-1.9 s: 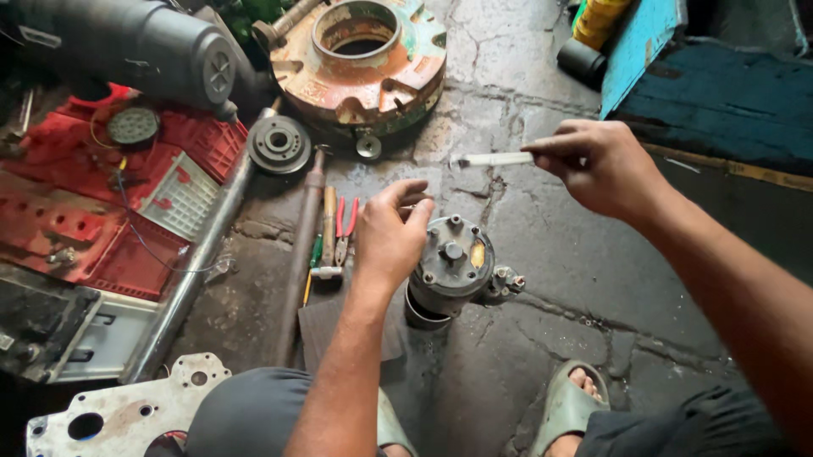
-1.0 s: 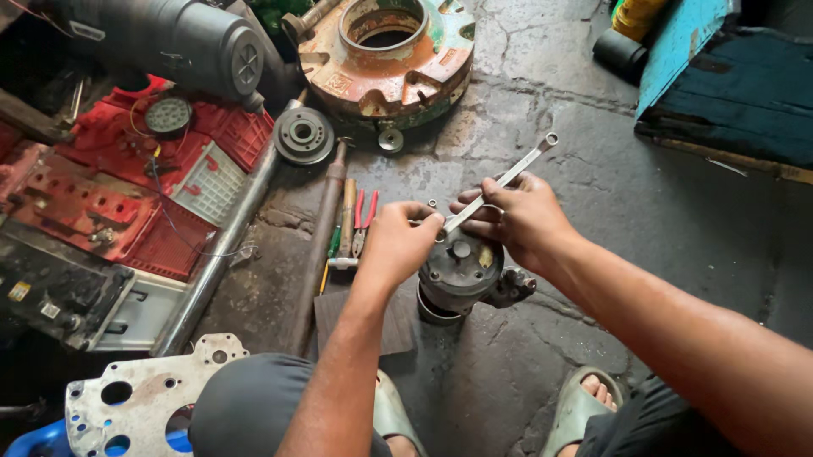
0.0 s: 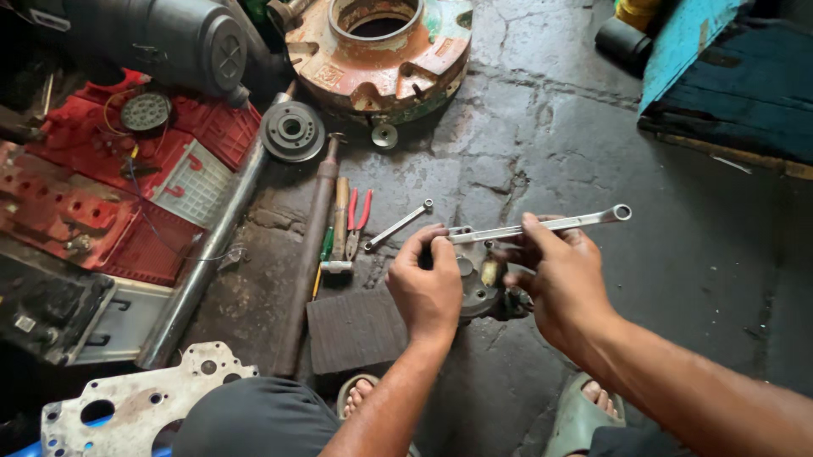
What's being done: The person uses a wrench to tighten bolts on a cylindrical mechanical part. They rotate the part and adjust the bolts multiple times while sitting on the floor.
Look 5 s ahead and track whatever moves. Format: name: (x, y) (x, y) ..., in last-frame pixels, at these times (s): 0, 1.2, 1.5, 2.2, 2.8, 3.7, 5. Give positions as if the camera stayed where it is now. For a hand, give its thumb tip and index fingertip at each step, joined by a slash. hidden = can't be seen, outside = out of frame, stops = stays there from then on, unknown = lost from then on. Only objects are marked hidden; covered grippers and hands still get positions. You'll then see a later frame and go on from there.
long silver ring wrench: (533, 226) (530, 233) (507, 190) (531, 236) (529, 245) (524, 204) (535, 223)
left hand: (436, 239)/(440, 228) (435, 236)/(437, 227) (433, 238)/(435, 230) (436, 236)/(437, 227) (438, 231)/(439, 226) (440, 229)/(442, 222) (440, 222)/(443, 217)
right hand: (529, 221)/(528, 228) (531, 216)/(524, 227) (508, 183)/(506, 197) (541, 221)/(532, 236) (550, 225)/(524, 241) (544, 185)/(528, 201) (548, 209)/(527, 221)

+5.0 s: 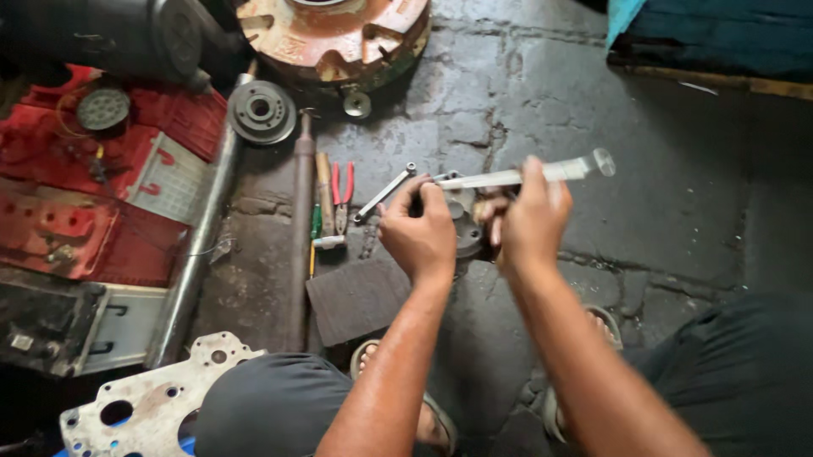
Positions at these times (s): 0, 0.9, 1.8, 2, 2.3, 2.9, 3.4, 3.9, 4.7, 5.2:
long silver ring wrench: (518, 175) (515, 174) (495, 137) (520, 175) (495, 139) (495, 138) (504, 149) (509, 157) (510, 143) (499, 136)
right hand: (530, 159)/(510, 175) (532, 152)/(513, 170) (514, 116)/(500, 140) (536, 152)/(517, 165) (514, 117)/(501, 142) (514, 116)/(500, 138) (520, 127)/(504, 149) (525, 137)/(508, 155) (528, 123)/(513, 140) (519, 117)/(504, 134)

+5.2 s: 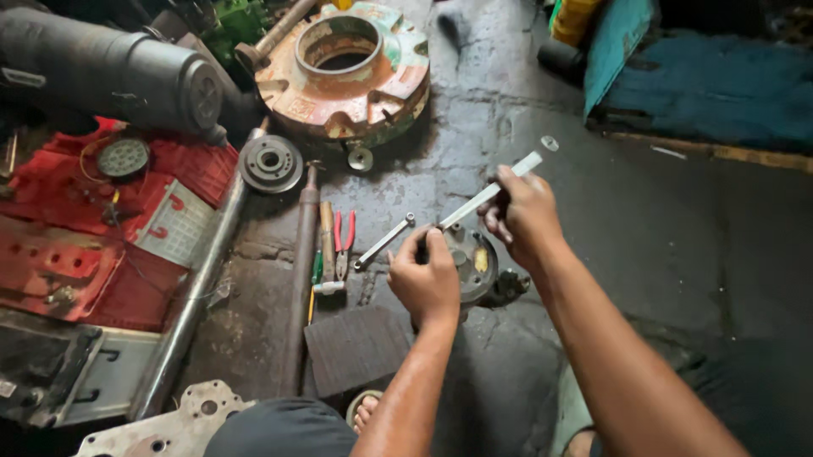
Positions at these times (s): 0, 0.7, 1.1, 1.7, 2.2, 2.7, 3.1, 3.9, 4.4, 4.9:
long silver ring wrench: (493, 189) (512, 227) (482, 185) (494, 192) (486, 181) (482, 183) (485, 189) (510, 221) (502, 221) (488, 212)
grey cylindrical starter motor: (469, 267) (468, 266) (468, 267) (467, 268) (467, 268) (468, 268) (466, 269) (463, 261) (456, 259) (441, 262)
left hand: (433, 231)/(436, 228) (434, 230)/(434, 226) (433, 231)/(435, 227) (430, 232)/(434, 228) (429, 230)/(432, 226) (430, 230)/(435, 226) (432, 232)/(436, 229) (425, 225)/(429, 220) (415, 219)/(416, 219) (411, 219)/(412, 214)
right hand: (510, 173)/(497, 188) (529, 205)/(515, 219) (496, 164)/(488, 185) (509, 173)/(496, 193) (498, 161)/(490, 178) (496, 163)/(489, 182) (501, 168)/(492, 185) (523, 204)/(508, 216) (514, 208)/(503, 221) (508, 195)/(488, 216)

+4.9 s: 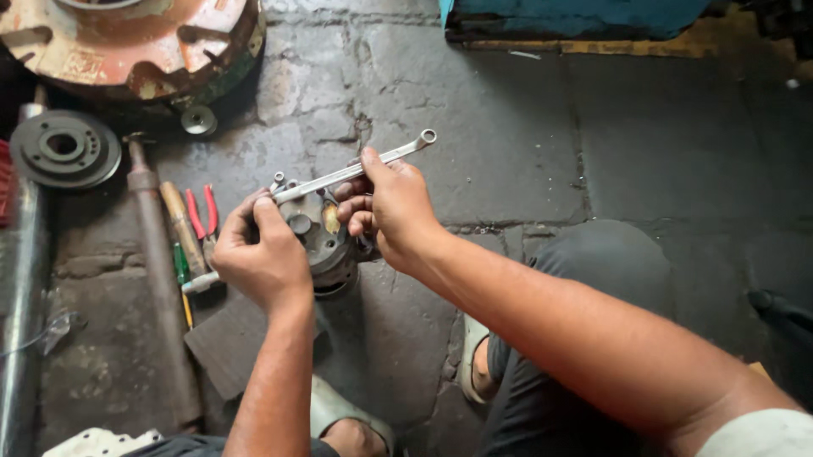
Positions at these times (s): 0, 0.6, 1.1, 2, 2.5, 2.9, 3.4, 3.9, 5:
long silver ring wrench: (352, 170) (351, 143) (328, 126) (421, 109) (402, 131) (388, 147) (373, 165) (363, 179) (366, 207)
left hand: (258, 198)/(261, 190) (272, 206)/(272, 200) (269, 202)/(273, 196) (281, 215)/(271, 218) (265, 243)/(258, 242) unknown
right hand: (369, 147)/(353, 175) (348, 123)/(338, 153) (327, 104)/(325, 138) (418, 96)/(406, 123) (357, 136)/(354, 177) unknown

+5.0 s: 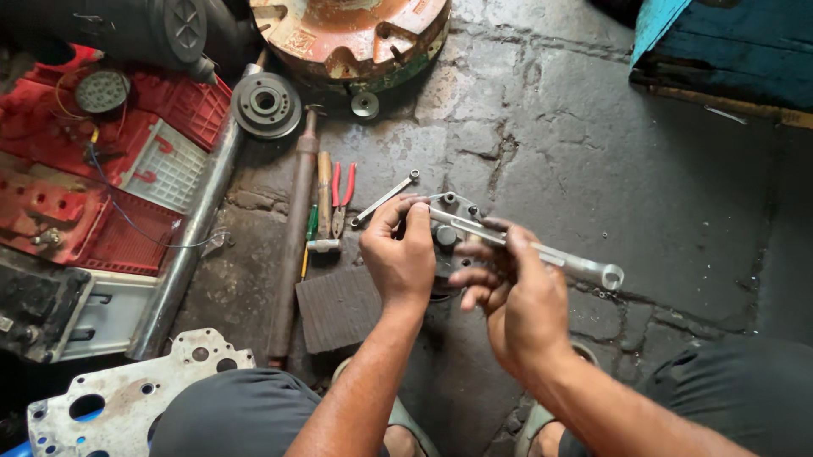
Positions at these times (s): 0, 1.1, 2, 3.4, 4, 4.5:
long silver ring wrench: (514, 244) (515, 199) (504, 171) (509, 208) (512, 206) (507, 190)
right hand: (523, 223)/(492, 222) (529, 182)/(501, 197) (514, 159)/(493, 181) (523, 188)/(497, 198) (521, 187)/(497, 202) (520, 175)/(497, 193)

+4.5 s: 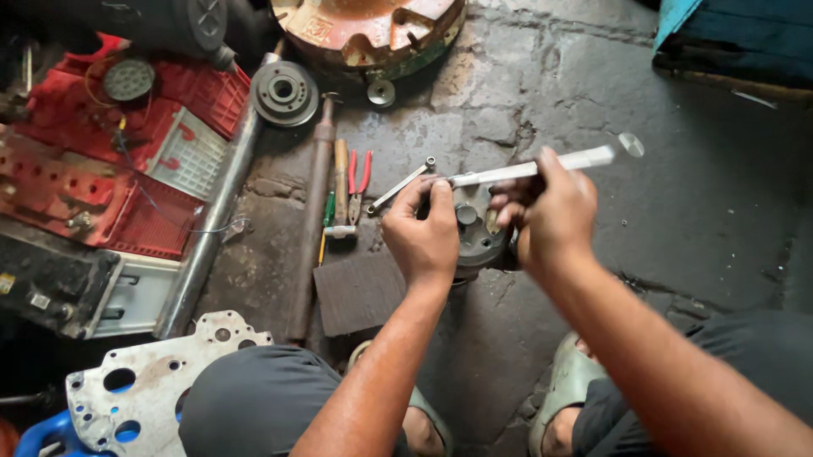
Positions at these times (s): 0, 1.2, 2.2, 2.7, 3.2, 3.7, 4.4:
long silver ring wrench: (533, 168) (394, 129) (535, 220) (563, 232) (551, 217) (531, 215) (518, 211)
grey cylindrical starter motor: (471, 231) (460, 250) (475, 240) (472, 244) (466, 244) (474, 241) (468, 235)
left hand: (439, 183)/(439, 182) (432, 203)/(433, 194) (462, 194)/(458, 181) (457, 204)/(436, 201) (442, 195)/(436, 186) (460, 206)/(451, 192) (448, 201)/(447, 184)
right hand: (547, 152)/(523, 171) (398, 149)/(406, 143) (540, 253)/(533, 231) (557, 244)/(562, 212) (548, 235)/(551, 199) (531, 231)/(533, 193) (517, 229)/(517, 190)

